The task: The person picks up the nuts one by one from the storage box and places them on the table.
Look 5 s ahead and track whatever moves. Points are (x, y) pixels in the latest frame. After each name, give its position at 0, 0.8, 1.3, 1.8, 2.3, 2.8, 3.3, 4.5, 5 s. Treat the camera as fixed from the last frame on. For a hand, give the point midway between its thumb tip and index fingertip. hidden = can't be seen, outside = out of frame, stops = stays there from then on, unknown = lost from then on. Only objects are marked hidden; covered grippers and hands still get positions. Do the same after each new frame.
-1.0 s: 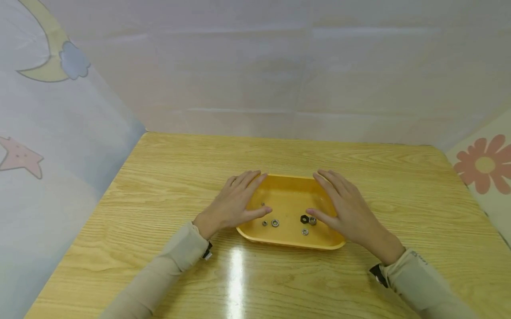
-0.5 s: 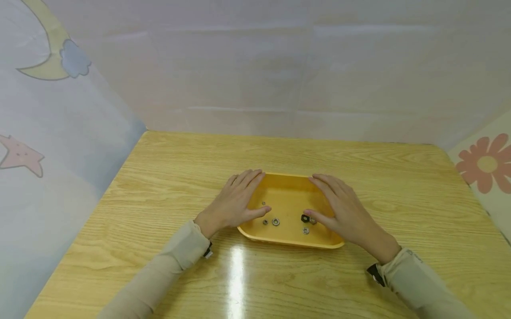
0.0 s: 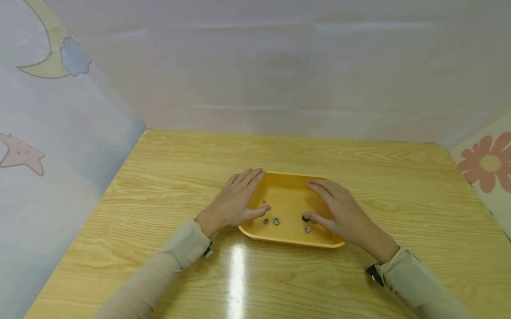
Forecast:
black hex nut: (306, 218) (306, 218) (306, 218) (306, 218) (306, 217) (305, 213) (306, 210) (299, 246) (296, 265)
right hand: (312, 202) (308, 211) (309, 216) (310, 221) (311, 222) (309, 217) (310, 214) (303, 250) (299, 269)

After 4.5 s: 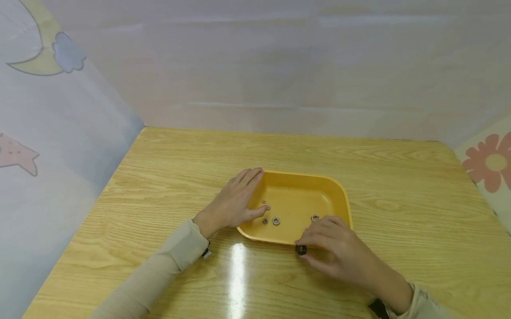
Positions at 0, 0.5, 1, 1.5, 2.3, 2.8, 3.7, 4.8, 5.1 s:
black hex nut: (301, 250) (297, 269) (298, 279) (303, 277) stops
right hand: (305, 253) (301, 273) (301, 284) (306, 281) (307, 281) (304, 273) (311, 241) (315, 212) (316, 213)

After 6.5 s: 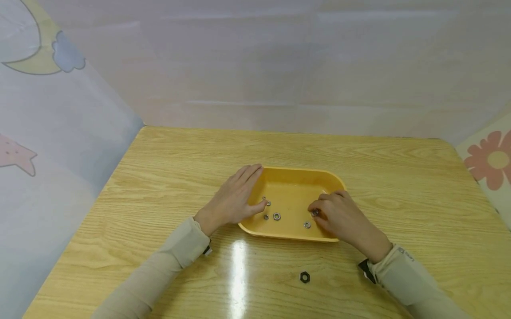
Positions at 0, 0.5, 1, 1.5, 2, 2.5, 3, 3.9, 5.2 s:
large silver nut: (315, 213) (315, 211) (313, 209) (314, 207) (326, 202) (335, 199) (345, 192) (359, 187) (366, 193)
right hand: (317, 216) (317, 216) (316, 213) (316, 210) (328, 205) (338, 203) (348, 196) (362, 189) (369, 197)

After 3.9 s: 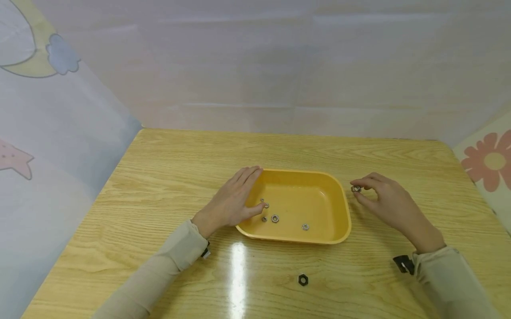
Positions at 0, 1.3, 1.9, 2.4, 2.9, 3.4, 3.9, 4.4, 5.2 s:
large silver nut: (356, 189) (364, 194) stops
right hand: (359, 191) (367, 198) (366, 199) (367, 198) (365, 195) (358, 193) (346, 196) (338, 200) (323, 210)

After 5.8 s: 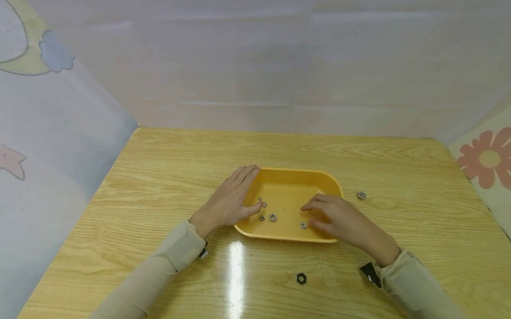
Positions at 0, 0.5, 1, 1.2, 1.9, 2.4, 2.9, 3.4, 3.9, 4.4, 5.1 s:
small silver nut: (303, 225) (303, 225) (303, 225) (304, 224) (303, 219) (303, 216) (306, 210) (315, 199) (330, 193) (341, 181) (345, 172)
right hand: (311, 218) (307, 223) (307, 227) (308, 227) (309, 224) (306, 220) (310, 214) (319, 202) (333, 196) (344, 184) (350, 173)

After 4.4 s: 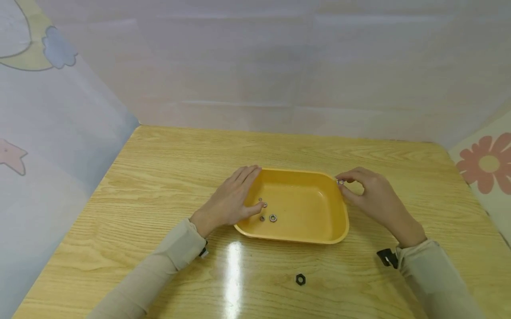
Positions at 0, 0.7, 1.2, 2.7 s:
right hand: (344, 185) (350, 174) (351, 174) (346, 181)

